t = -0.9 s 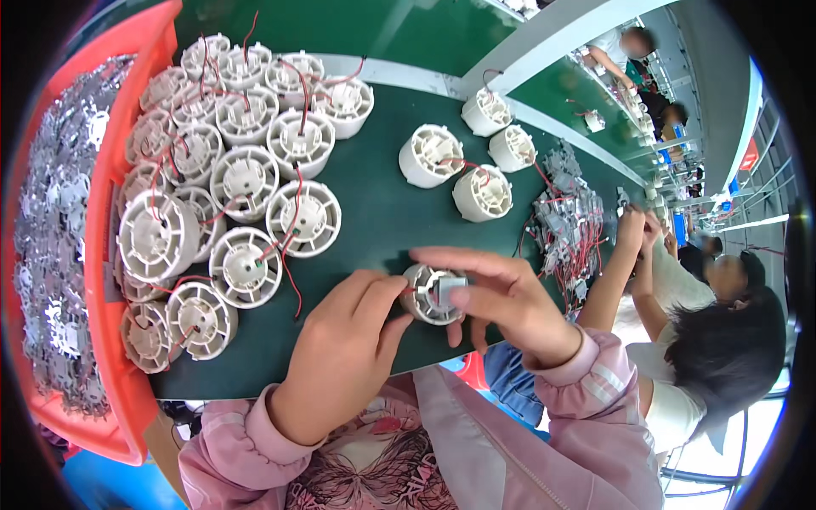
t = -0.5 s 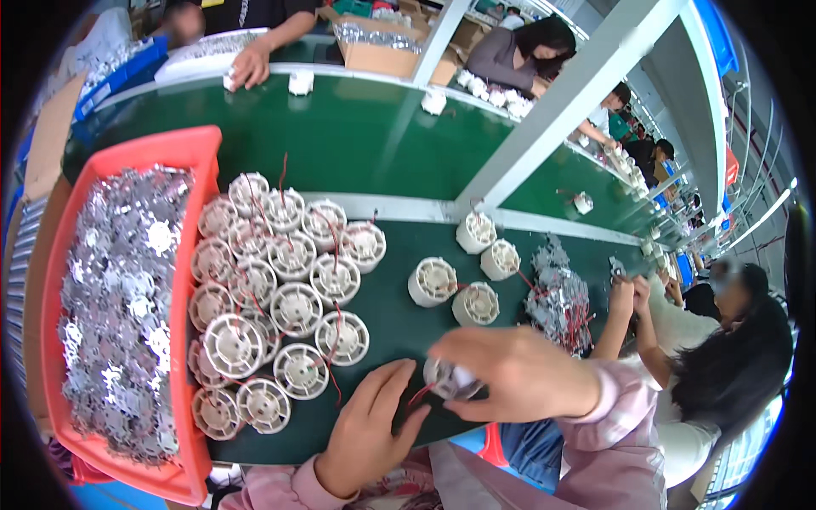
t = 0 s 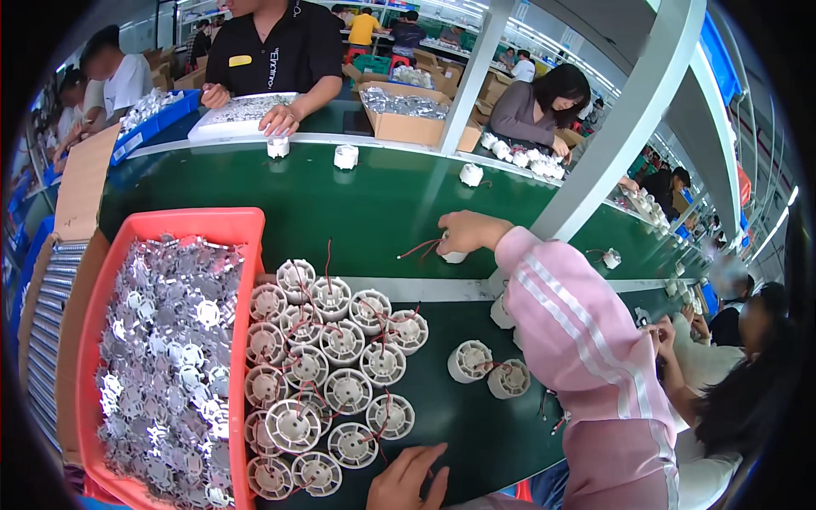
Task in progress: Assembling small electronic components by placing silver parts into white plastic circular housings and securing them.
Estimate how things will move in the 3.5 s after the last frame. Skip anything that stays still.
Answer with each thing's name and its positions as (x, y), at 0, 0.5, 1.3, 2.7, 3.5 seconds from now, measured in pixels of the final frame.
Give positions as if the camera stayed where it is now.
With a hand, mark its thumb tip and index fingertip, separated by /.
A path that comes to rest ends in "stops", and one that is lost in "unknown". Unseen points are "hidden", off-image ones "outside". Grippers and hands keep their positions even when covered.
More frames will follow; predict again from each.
white circular housing with red wire: (453, 251) (480, 257) (549, 273) stops
white circular housing with red wire: (345, 157) (366, 232) outside (463, 458) (471, 453)
left hand: (439, 471)/(438, 443) (425, 480)/(424, 456) outside/(461, 478) (419, 478)/(406, 491) (442, 493)/(448, 475)
right hand: (435, 249)/(437, 228) (345, 172)/(340, 145) outside (459, 472)/(454, 440) (577, 374)/(586, 364)

